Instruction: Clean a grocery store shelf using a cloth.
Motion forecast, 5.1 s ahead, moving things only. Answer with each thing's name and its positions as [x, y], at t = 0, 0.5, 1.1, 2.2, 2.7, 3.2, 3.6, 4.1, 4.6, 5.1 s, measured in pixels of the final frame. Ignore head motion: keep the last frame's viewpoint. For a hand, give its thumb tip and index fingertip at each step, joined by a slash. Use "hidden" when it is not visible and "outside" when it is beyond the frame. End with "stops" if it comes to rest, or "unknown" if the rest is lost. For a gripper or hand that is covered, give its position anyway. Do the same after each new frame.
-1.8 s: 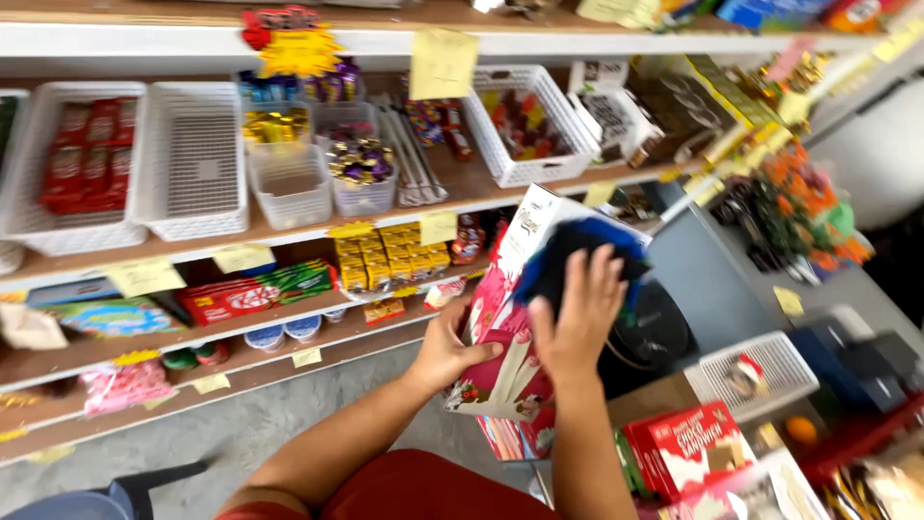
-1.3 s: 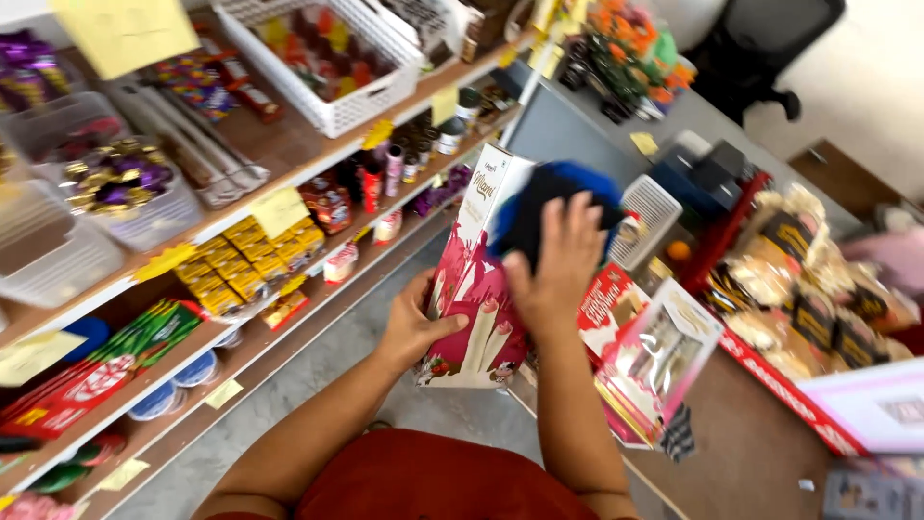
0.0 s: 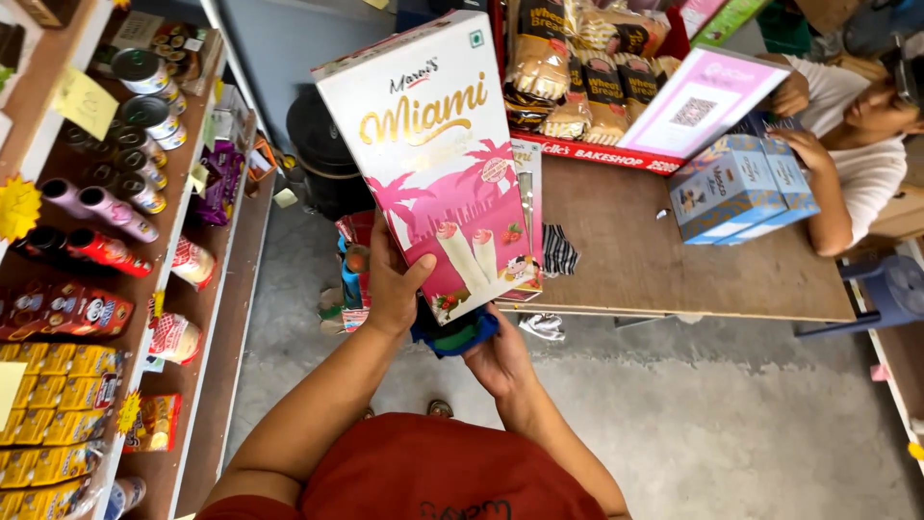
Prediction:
blue and black cloth: [455, 332] [577, 319] [611, 310] [555, 387] [596, 361] [552, 285] [570, 293] [559, 335] [471, 278] [467, 217]
pink and white Miami wafer box: [433, 173] [551, 227] [595, 222] [535, 253] [603, 243] [534, 204] [541, 198] stops
pink and white Miami wafer box: [528, 217] [528, 217] [528, 217] [528, 217] [528, 217] [528, 217] [528, 217] [453, 176] [490, 203] [513, 209]
left hand: [431, 258]/[397, 200] [485, 270]/[484, 233] [562, 278]/[525, 243] [498, 235]/[544, 244] [491, 249]/[514, 256] [408, 270]/[413, 281] [404, 251]/[406, 264] [421, 250]/[420, 249] [425, 293]/[413, 285] [415, 309]/[407, 284]
right hand: [490, 300]/[465, 286] [590, 316]/[572, 290] [565, 328]/[625, 301] [577, 367]/[545, 346] [621, 338]/[602, 314] [568, 254]/[555, 247] [584, 285]/[594, 282] [580, 332]/[583, 323] [464, 317]/[480, 277] [443, 258]/[460, 215]

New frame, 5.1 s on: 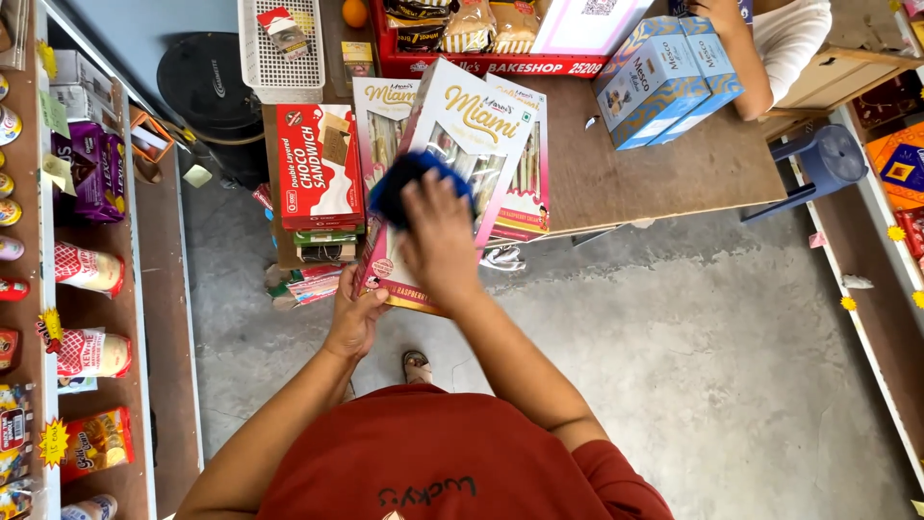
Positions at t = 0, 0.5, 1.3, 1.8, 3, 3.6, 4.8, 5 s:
blue and black cloth: [419, 188] [459, 148] [492, 204] [509, 233] [418, 245] [409, 273] [512, 303] [528, 281]
pink and white Miami wafer box: [455, 181] [436, 207] [441, 210] [408, 254] [381, 276] [408, 265] [480, 171] [516, 151]
left hand: [383, 291]/[372, 265] [381, 301]/[370, 271] [382, 312]/[388, 264] [399, 289]/[395, 249] [418, 307]/[391, 262] [409, 311]/[387, 273] [452, 208]/[445, 199] [490, 190]/[486, 181]
right hand: [401, 235]/[411, 187] [444, 195]/[451, 148] [515, 224]/[481, 200] [491, 235]/[462, 222] [413, 291]/[405, 240] [405, 326]/[384, 288] [526, 301]/[509, 286] [548, 275]/[532, 258]

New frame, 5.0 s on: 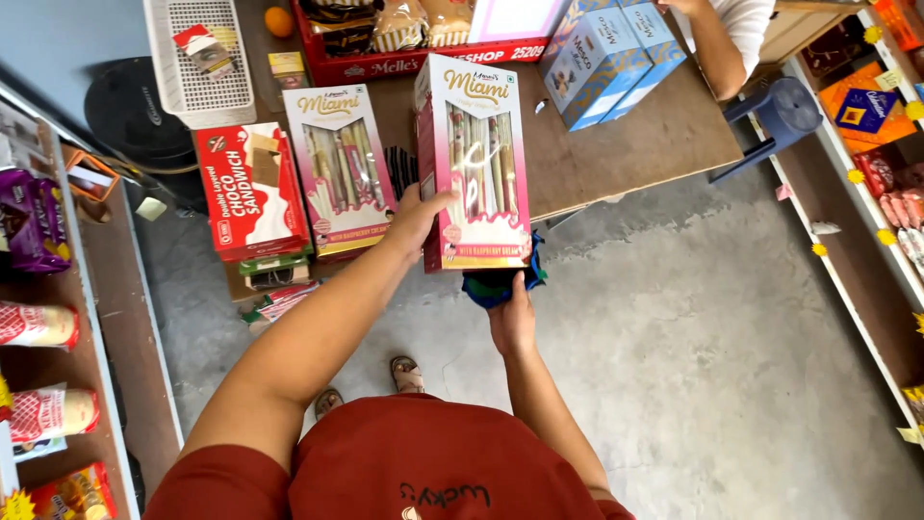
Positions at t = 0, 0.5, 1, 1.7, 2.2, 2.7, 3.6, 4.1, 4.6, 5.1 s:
blue and black cloth: [504, 280] [512, 240] [452, 260] [419, 291] [392, 300] [421, 301] [454, 305] [470, 318] [555, 254] [474, 183]
pink and white Miami wafer box: [475, 163] [445, 143] [455, 136] [503, 128] stops
pink and white Miami wafer box: [341, 166] [341, 166] [341, 166] [341, 166] [282, 196] [323, 201] [366, 200] [397, 195] [388, 202] [394, 220]
left hand: [455, 194]/[449, 184] [423, 162]/[419, 166] [443, 165]/[434, 159] [402, 197]/[376, 174] [341, 291]/[293, 281] [354, 281]/[349, 286] [405, 285]/[392, 273] [411, 285]/[394, 248] [395, 246]/[386, 217] [422, 274]/[403, 234]
right hand: [524, 273]/[505, 256] [525, 239]/[514, 231] [475, 226]/[474, 211] [430, 258]/[421, 253] [380, 251]/[384, 246] [419, 259]/[416, 260] [470, 249]/[445, 258] [485, 278]/[469, 265] [561, 255]/[575, 244] [457, 222]/[488, 177]

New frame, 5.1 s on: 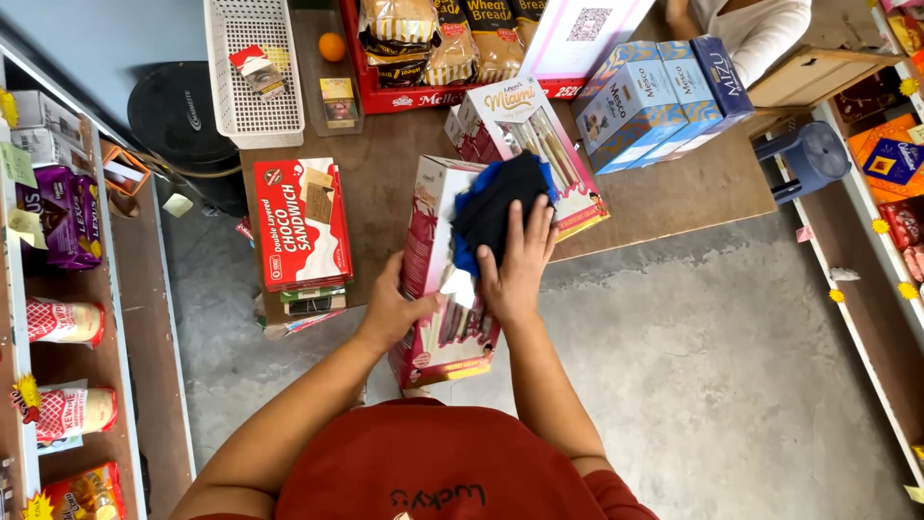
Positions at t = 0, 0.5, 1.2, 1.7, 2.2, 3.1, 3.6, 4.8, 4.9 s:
blue and black cloth: [501, 207] [422, 239] [487, 227] [529, 214] [514, 249] [556, 312] [543, 310] [375, 260] [374, 258]
pink and white Miami wafer box: [450, 274] [462, 275] [456, 268] [468, 287] [440, 241] [527, 110] [537, 119] [531, 154] [531, 154]
left hand: [442, 297]/[424, 255] [438, 295]/[422, 257] [433, 285]/[414, 247] [446, 315]/[427, 264] [402, 262]/[397, 232] [503, 107]/[489, 110] [515, 115]/[465, 123] [310, 262]/[293, 243] [312, 263]/[288, 241]
right hand: [481, 245]/[516, 202] [437, 260]/[466, 220] [481, 262]/[497, 218] [544, 221]/[537, 208] [513, 274]/[503, 253] [569, 329]/[572, 305] [558, 326]/[559, 301] [378, 260]/[364, 255] [379, 259]/[364, 256]

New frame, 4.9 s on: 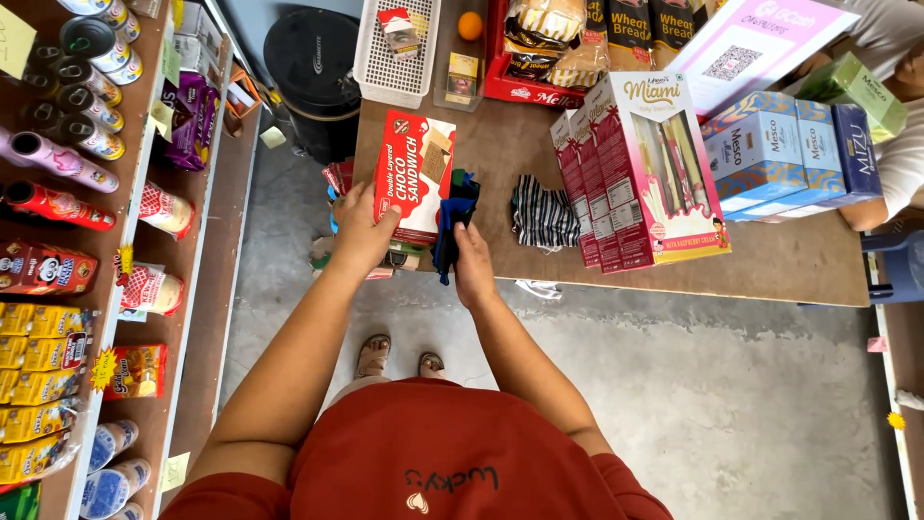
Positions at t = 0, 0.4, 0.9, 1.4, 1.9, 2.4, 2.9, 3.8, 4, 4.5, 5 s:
blue and black cloth: [455, 221] [457, 227] [541, 165] [543, 185] [522, 197] [547, 224] [489, 268] [439, 214] [441, 218] [473, 203] [518, 138]
red Choco Sandwich box: [414, 172] [432, 162] [499, 232] [510, 240] [507, 247] [535, 204] [489, 184] [451, 169] stops
red Choco Sandwich box: hidden [404, 164] [404, 164] [404, 164] [404, 164] [404, 164] [404, 164] [395, 167] [401, 163] [446, 213] [460, 198]
left hand: [398, 210]/[380, 183] [417, 200]/[394, 171] [470, 260]/[474, 216] [475, 266]/[482, 223] [471, 255]/[475, 227] [466, 227]/[470, 211] [450, 209]/[449, 205] [373, 206]/[361, 183] [386, 210]/[363, 178] [433, 232]/[431, 207] [435, 219]/[434, 214]
right hand: [459, 223]/[445, 217] [463, 230]/[450, 218] [528, 199]/[554, 155] [542, 208]/[560, 169] [536, 197]/[537, 182] [573, 226]/[573, 203] [513, 252]/[510, 243] [442, 219]/[442, 204] [434, 223]/[435, 209] [462, 228]/[462, 212] [522, 141]/[533, 124]

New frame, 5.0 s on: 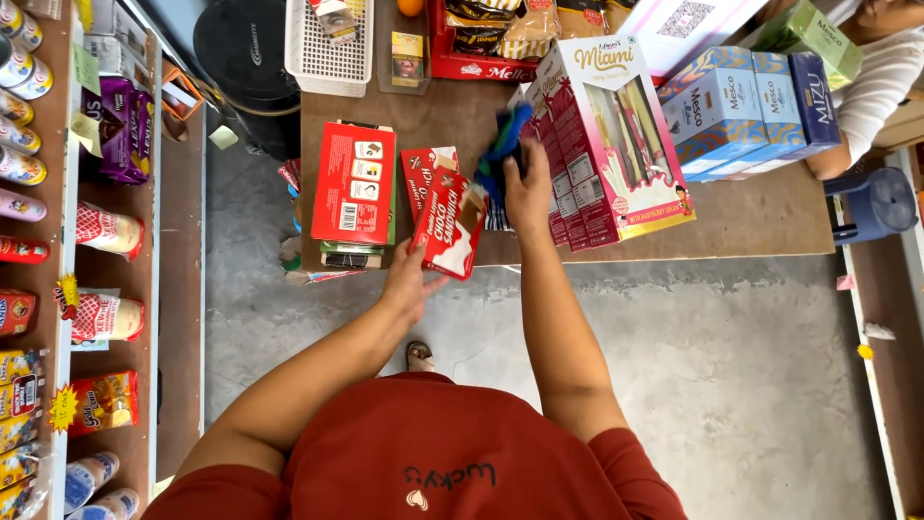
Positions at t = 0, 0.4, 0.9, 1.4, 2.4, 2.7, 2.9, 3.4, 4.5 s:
blue and black cloth: [501, 147] [461, 97] [461, 97] [461, 97] hidden hidden hidden hidden hidden
red Choco Sandwich box: [450, 224] [438, 160] [396, 135] [396, 135] [396, 135] hidden hidden hidden hidden
striped and maroon cloth: [497, 215] [506, 169] [487, 148] [396, 201] outside outside outside outside outside
left hand: [425, 244]/[424, 238] [437, 207]/[409, 197] [444, 214]/[431, 200] [381, 221]/[377, 200] outside outside outside outside outside
right hand: [508, 159]/[518, 141] [491, 204]/[517, 163] [493, 182]/[496, 158] [431, 216]/[420, 190] outside outside outside outside outside

